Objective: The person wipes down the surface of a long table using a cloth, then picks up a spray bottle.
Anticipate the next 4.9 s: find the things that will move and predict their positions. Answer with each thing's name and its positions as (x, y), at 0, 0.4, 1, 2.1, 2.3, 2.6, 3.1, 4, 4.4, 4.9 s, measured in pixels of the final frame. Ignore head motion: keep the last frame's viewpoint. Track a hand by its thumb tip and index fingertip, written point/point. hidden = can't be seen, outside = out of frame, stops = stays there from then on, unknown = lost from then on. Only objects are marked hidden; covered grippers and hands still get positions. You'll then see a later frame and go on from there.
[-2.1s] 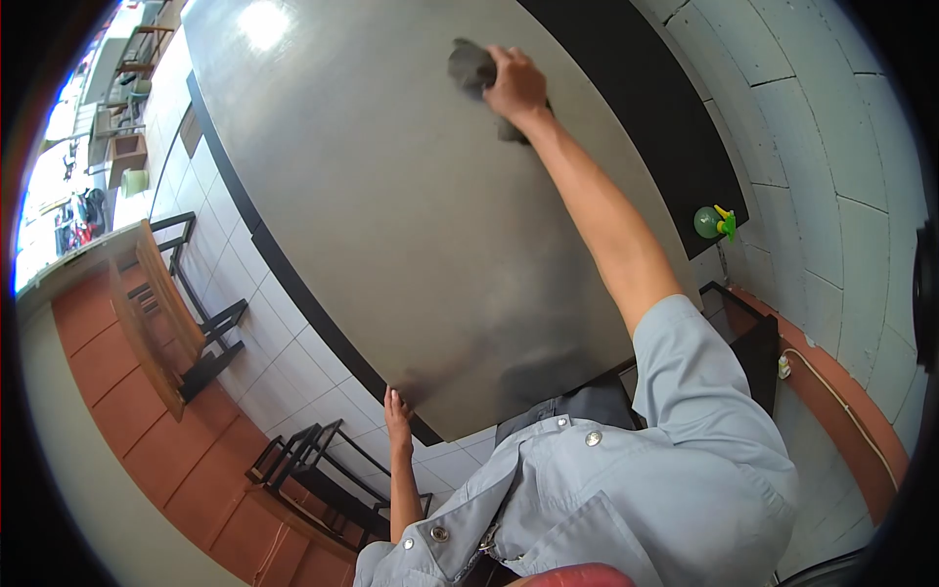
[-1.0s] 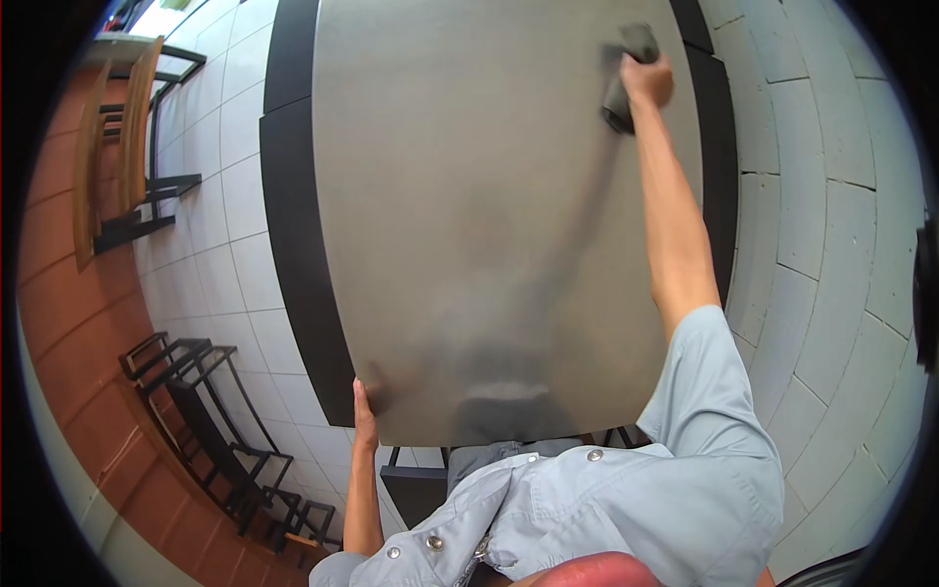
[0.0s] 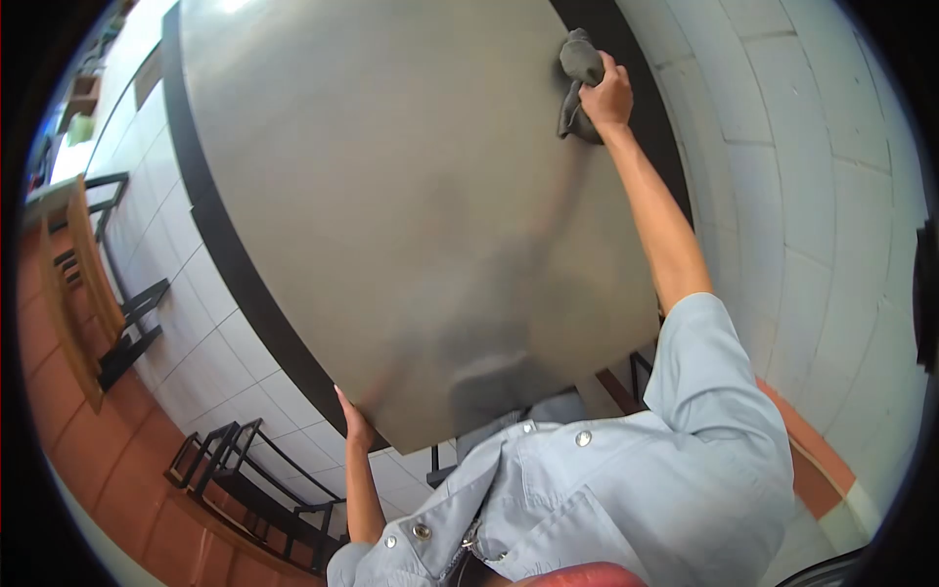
gray cleaning cloth: (580, 76) (649, 257) (656, 351) (490, 28) (543, 100) (600, 210) (631, 344) (622, 400) (645, 324) (488, 20)
left hand: (340, 387)/(364, 377) (354, 386)/(374, 382) (354, 388)/(372, 384) (347, 392)/(360, 381) (347, 405)/(364, 389) (380, 442)/(386, 418) (409, 472)/(400, 453) (535, 486)/(539, 487) (490, 456)/(490, 442) (496, 425)/(502, 404)
right hand: (581, 82)/(597, 51) (648, 267)/(669, 242) (658, 359)/(670, 335) (505, 48)/(480, 10) (563, 126)/(528, 84) (613, 239)/(589, 203) (641, 360)/(627, 340) (632, 404)/(623, 395) (654, 328)/(648, 313) (491, 22)/outside

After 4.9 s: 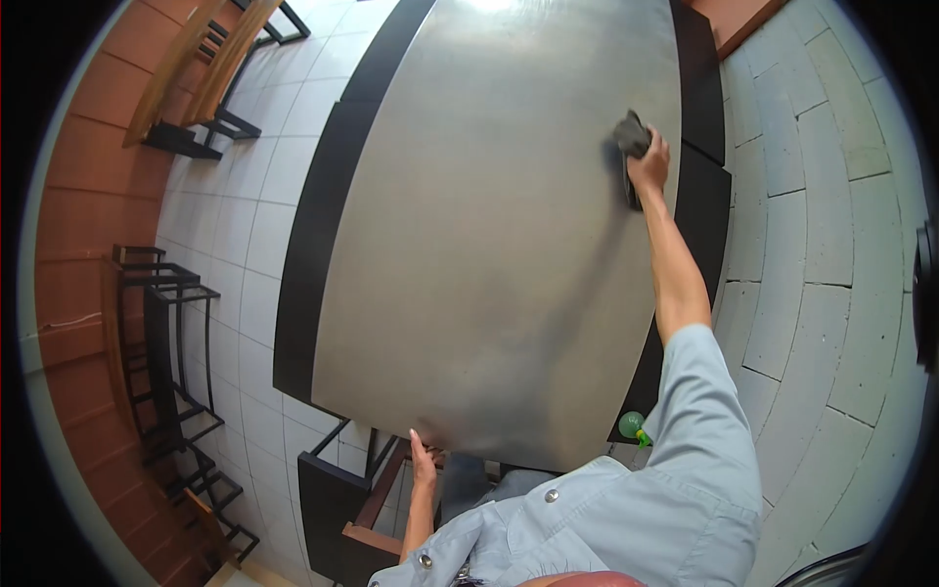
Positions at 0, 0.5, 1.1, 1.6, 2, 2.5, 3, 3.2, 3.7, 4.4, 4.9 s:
gray cleaning cloth: (632, 147) (531, 242) (464, 475) (526, 455) (615, 203) (443, 207) (398, 438) (403, 472) (564, 309) (438, 141) (372, 293)
left hand: (411, 431)/(426, 427) (403, 430)/(427, 427) (410, 487)/(451, 467) (397, 476)/(427, 450) (402, 453)/(423, 436) (433, 464)/(472, 449) (435, 485)/(467, 468) (437, 491)/(458, 479) (396, 450)/(394, 438) (410, 434)/(389, 426) (415, 457)/(385, 436)
right hand: (633, 150)/(648, 123) (536, 252)/(526, 221) (469, 479)/(458, 465) (528, 461)/(532, 438) (610, 199)/(627, 180) (450, 212)/(438, 185) (409, 444)/(387, 431) (413, 477)/(394, 462) (581, 316)/(574, 280) (446, 148)/(439, 121) (387, 296)/(364, 275)

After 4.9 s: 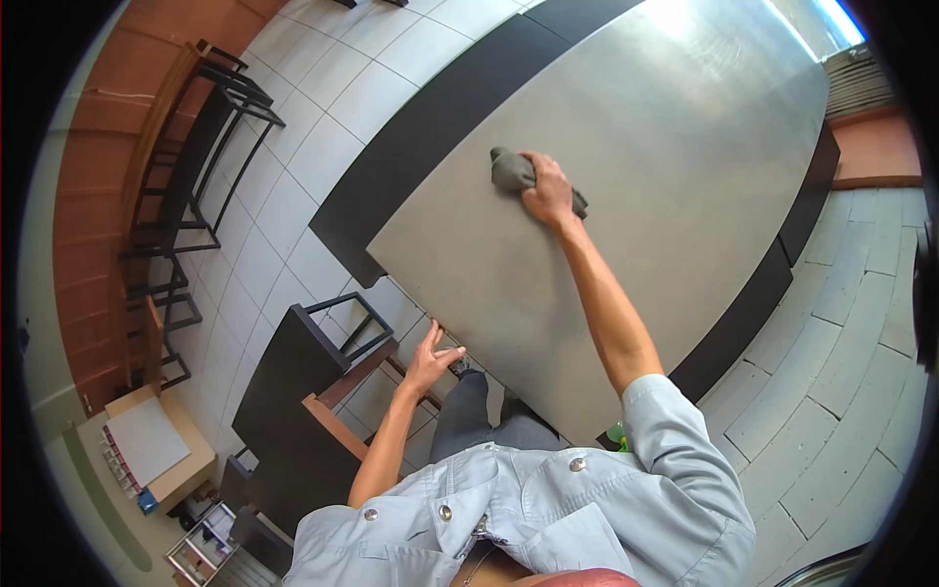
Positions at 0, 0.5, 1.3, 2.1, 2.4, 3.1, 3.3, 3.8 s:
gray cleaning cloth: (519, 175) (418, 326) (687, 170) (493, 88) (375, 243) (444, 511) (479, 494) (620, 521)
left hand: (463, 349)/(433, 316) (460, 396)/(449, 362) (421, 313)/(418, 300) (431, 322)/(407, 295) (409, 351)/(409, 327) outside unknown
right hand: (532, 185)/(522, 155) (431, 335)/(421, 308) (692, 175)/(707, 153) (499, 95)/(501, 75) (384, 252)/(377, 229) (430, 489)/(440, 469) (478, 497)/(492, 480) (620, 522)/(634, 514)

